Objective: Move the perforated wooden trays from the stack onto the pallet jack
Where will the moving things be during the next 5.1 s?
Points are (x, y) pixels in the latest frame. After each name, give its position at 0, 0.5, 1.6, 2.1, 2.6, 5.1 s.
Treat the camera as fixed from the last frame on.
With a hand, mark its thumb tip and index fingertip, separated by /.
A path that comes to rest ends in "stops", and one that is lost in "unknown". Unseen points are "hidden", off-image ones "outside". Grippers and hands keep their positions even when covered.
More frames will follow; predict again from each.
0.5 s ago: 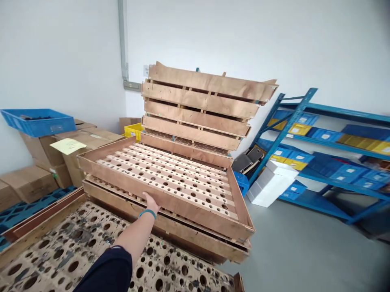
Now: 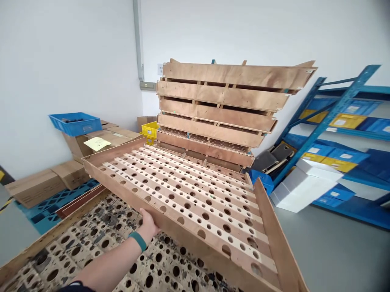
perforated wooden tray: (180, 197) (170, 231) (74, 261) hidden hidden hidden

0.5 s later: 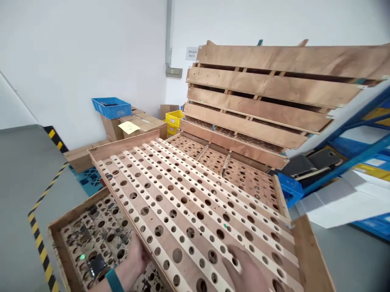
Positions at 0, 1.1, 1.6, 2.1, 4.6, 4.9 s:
perforated wooden tray: (198, 215) (126, 219) outside hidden hidden hidden
left hand: (139, 230)/(151, 232) outside unknown
right hand: (225, 254)/(226, 246) (153, 223)/(163, 230) outside unknown

